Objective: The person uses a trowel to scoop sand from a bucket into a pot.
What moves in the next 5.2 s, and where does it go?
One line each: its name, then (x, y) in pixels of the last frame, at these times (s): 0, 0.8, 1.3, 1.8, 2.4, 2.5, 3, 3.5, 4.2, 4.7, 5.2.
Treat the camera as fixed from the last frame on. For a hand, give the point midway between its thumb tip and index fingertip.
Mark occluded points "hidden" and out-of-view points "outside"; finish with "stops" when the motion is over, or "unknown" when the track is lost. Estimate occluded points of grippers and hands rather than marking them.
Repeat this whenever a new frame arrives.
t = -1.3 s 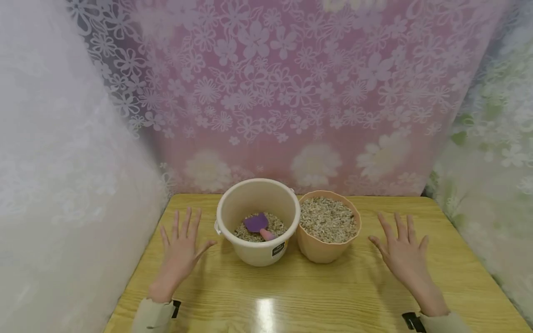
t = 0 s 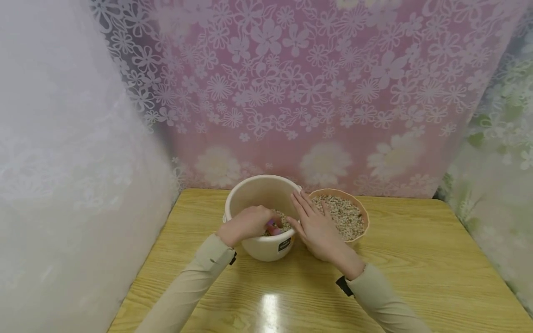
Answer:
purple trowel with pink handle: (273, 226) (273, 220) (260, 219) (273, 216) (272, 215) (272, 215) (266, 205) (268, 219) (258, 212) (255, 216) (259, 215)
left hand: (282, 227) (283, 220) (281, 204) (277, 197) (271, 195) (271, 194) (255, 196) (262, 211) (253, 205) stops

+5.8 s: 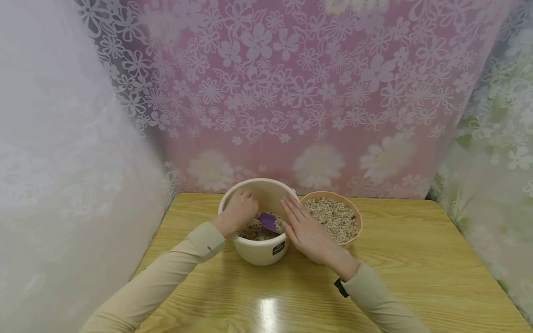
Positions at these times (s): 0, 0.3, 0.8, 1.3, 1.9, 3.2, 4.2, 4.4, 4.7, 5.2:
purple trowel with pink handle: (264, 219) (264, 220) (262, 212) (246, 207) (241, 207) (296, 197) (306, 187) (290, 187) (270, 187) (255, 194)
left hand: (258, 210) (259, 214) (251, 206) (233, 204) (228, 204) (275, 190) (286, 177) (270, 180) (252, 182) (239, 187)

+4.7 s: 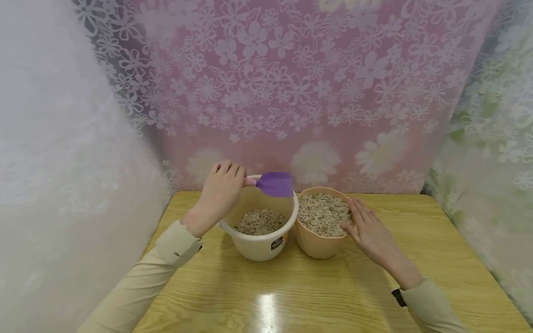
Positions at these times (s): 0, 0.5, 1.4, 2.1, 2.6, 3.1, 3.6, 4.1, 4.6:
purple trowel with pink handle: (267, 183) (253, 190) (245, 209) (244, 217) (249, 215) (251, 216) (260, 214) (260, 210) (244, 201)
left hand: (249, 178) (237, 184) (241, 195) (242, 202) (246, 202) (247, 204) (256, 206) (250, 204) (231, 198)
right hand: (350, 213) (326, 208) (289, 207) (289, 207) unknown

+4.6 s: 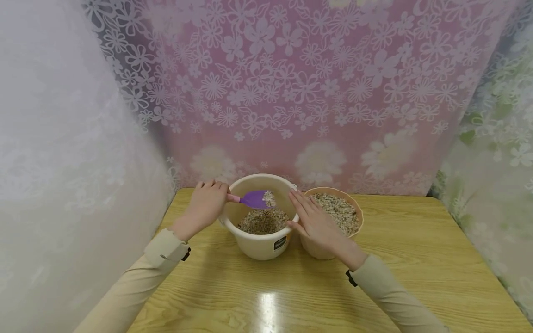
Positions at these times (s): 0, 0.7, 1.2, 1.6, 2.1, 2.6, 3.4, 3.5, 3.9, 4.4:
purple trowel with pink handle: (248, 200) (238, 199) (243, 193) (270, 184) (309, 200) (324, 202) (284, 177) (275, 178) (259, 188) (248, 205)
left hand: (236, 197) (225, 199) (229, 193) (256, 182) (292, 190) (315, 184) (263, 171) (256, 174) (242, 180) (243, 192)
right hand: (294, 207) (305, 209) (355, 213) (357, 216) unknown

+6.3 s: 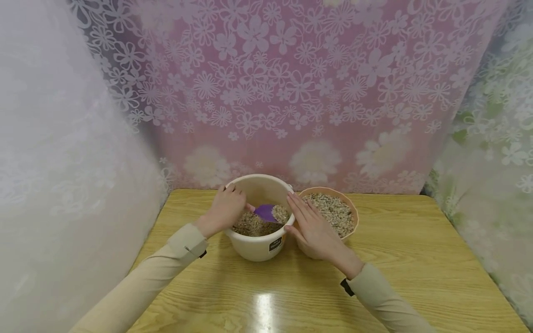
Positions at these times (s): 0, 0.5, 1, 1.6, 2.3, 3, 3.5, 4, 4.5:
purple trowel with pink handle: (261, 212) (251, 201) (241, 200) (240, 201) (246, 195) (293, 188) (311, 205) (324, 205) (320, 194)
left hand: (251, 205) (238, 199) (227, 199) (227, 199) (232, 194) (274, 185) (298, 195) (315, 195) (314, 176)

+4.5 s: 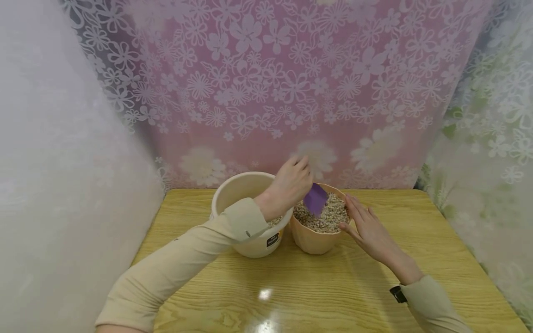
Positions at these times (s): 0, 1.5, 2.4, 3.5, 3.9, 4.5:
purple trowel with pink handle: (314, 197) (236, 205) (236, 228) (255, 214) (252, 209) (237, 201)
left hand: (307, 179) (230, 193) (237, 212) (249, 212) (242, 207) (226, 201)

